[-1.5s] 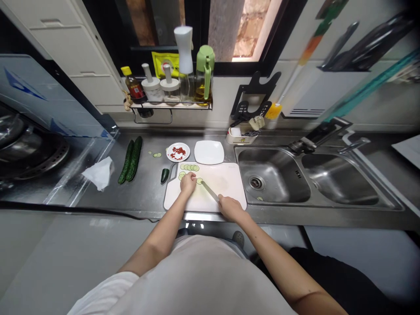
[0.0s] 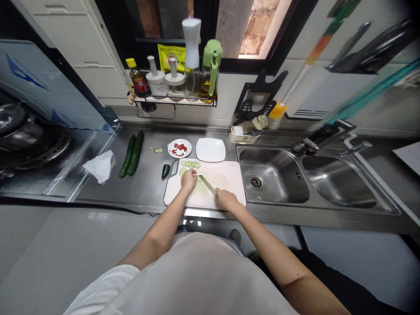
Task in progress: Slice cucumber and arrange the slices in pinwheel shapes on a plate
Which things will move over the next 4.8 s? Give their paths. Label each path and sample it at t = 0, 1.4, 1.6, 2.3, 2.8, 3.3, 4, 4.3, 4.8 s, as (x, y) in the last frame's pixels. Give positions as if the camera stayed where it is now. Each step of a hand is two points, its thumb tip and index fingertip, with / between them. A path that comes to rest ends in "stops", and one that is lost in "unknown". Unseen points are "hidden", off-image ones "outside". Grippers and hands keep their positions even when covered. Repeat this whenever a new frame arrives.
kitchen knife with black handle: (212, 190) (212, 186) (213, 187) (217, 192) (223, 191) (226, 192) (225, 190) stops
round cucumber slice: (199, 179) (200, 178) (200, 178) (200, 178) (201, 179) (201, 177) (190, 177) (183, 175) hidden
left hand: (195, 176)/(196, 173) (195, 176)/(196, 173) (195, 176)/(196, 173) (195, 174)/(196, 174) (196, 174)/(196, 174) (200, 177)/(198, 174) (187, 177)/(187, 176) (180, 175)/(180, 174) (189, 170)/(190, 169)
right hand: (217, 196)/(217, 195) (222, 190)/(218, 189) (223, 192)/(218, 190) (223, 197)/(222, 196) (225, 198)/(226, 198) (227, 198)/(228, 188) (229, 197)/(230, 189) (228, 196)/(230, 197) (228, 195)/(230, 199)

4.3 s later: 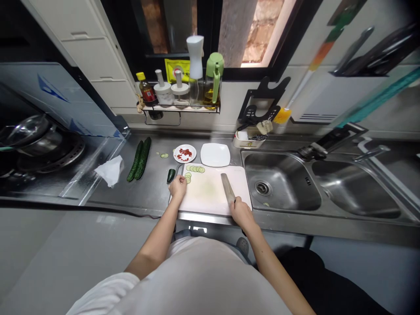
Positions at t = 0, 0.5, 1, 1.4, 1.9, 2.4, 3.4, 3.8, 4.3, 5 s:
kitchen knife with black handle: (230, 194) (230, 193) (230, 194) (230, 193) (230, 193) (230, 194) (224, 203) (223, 204) (222, 203) (220, 200)
round cucumber slice: (202, 170) (202, 170) (203, 170) (203, 170) (202, 171) (205, 184) (204, 186) stops
left hand: (184, 180)/(185, 179) (194, 175)/(194, 174) (201, 171)/(201, 168) (201, 171)/(201, 168) (199, 171)/(201, 169) (203, 183)/(204, 181) (199, 184)/(200, 182) stops
right hand: (232, 201)/(235, 202) (232, 200)/(235, 204) (233, 201)/(235, 204) (233, 201)/(235, 204) (233, 201)/(235, 205) (233, 201)/(235, 204) (232, 211)/(236, 214) (231, 212)/(234, 214) (229, 212)/(232, 213) (228, 208)/(231, 208)

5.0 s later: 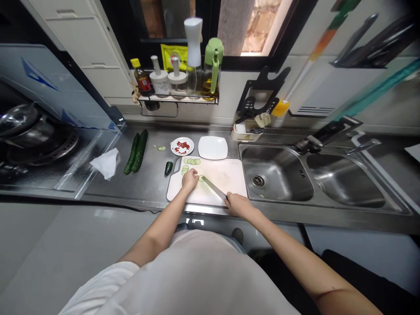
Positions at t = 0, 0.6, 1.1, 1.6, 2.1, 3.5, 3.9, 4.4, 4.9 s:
kitchen knife with black handle: (218, 192) (217, 191) (217, 191) (217, 189) (218, 189) (227, 182) stops
round cucumber slice: (201, 179) (201, 178) (201, 178) (201, 178) (202, 179) (203, 178) (203, 179) (187, 176) (186, 175)
left hand: (197, 176)/(197, 174) (197, 176)/(197, 174) (197, 176)/(197, 174) (197, 176)/(197, 173) (197, 176)/(197, 174) (201, 177)/(200, 176) (202, 178)/(202, 178) (184, 177)/(185, 175) (182, 176)/(183, 176)
right hand: (226, 199)/(228, 199) (223, 198)/(226, 198) (224, 198)/(227, 198) (224, 195)/(227, 195) (225, 196)/(227, 195) (230, 190)/(233, 193) stops

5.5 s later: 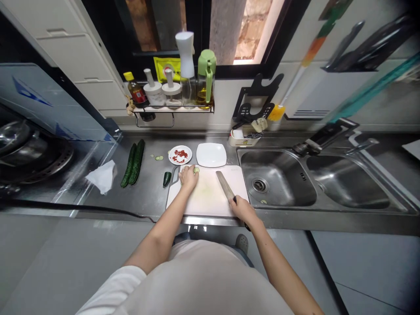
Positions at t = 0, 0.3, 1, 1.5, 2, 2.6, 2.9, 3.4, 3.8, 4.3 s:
kitchen knife with black handle: (228, 191) (227, 190) (228, 191) (221, 201) stops
round cucumber slice: (196, 170) (196, 170) (204, 185) stops
left hand: (196, 172)/(195, 166) (195, 172)/(196, 169) (200, 185)/(201, 183) (198, 184)/(200, 180) stops
right hand: (231, 199)/(233, 202) (230, 199)/(233, 202) (231, 199)/(233, 202) (227, 210)/(231, 211) (227, 211)/(231, 213) (227, 213)/(230, 214) (226, 212)/(228, 212) stops

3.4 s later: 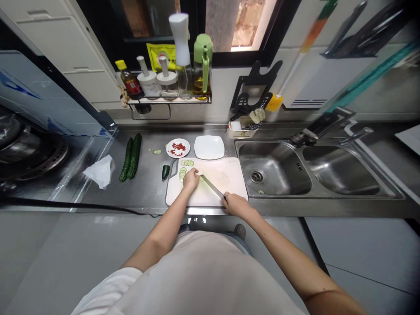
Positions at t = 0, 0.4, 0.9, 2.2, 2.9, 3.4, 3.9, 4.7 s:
kitchen knife with black handle: (217, 191) (218, 192) (217, 191) (219, 188) (228, 183) stops
round cucumber slice: (201, 178) (202, 178) (202, 178) (202, 178) (203, 178) (204, 178) (203, 177) (189, 184)
left hand: (197, 176)/(198, 172) (197, 176)/(198, 172) (196, 175)/(198, 172) (196, 176)/(198, 172) (197, 176)/(199, 172) (202, 177)/(200, 175) (202, 177)/(200, 176) (189, 184)/(187, 184)
right hand: (223, 199)/(225, 199) (225, 200)/(227, 201) (223, 199)/(226, 199) (228, 195)/(230, 195) (232, 191)/(234, 196) stops

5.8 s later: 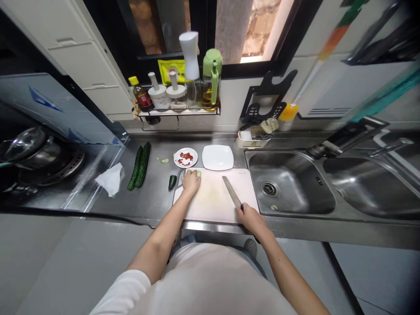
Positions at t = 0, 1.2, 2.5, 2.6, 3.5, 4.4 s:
kitchen knife with black handle: (235, 198) (234, 199) (228, 211) (228, 211) (225, 207) (225, 205)
round cucumber slice: (198, 174) (210, 191) stops
left hand: (199, 177)/(197, 171) (207, 190)/(208, 187) stops
right hand: (238, 207)/(240, 210) (238, 208)/(242, 210) (235, 222)/(240, 227) (235, 222)/(239, 226) (229, 216)/(234, 219) (230, 215)/(235, 217)

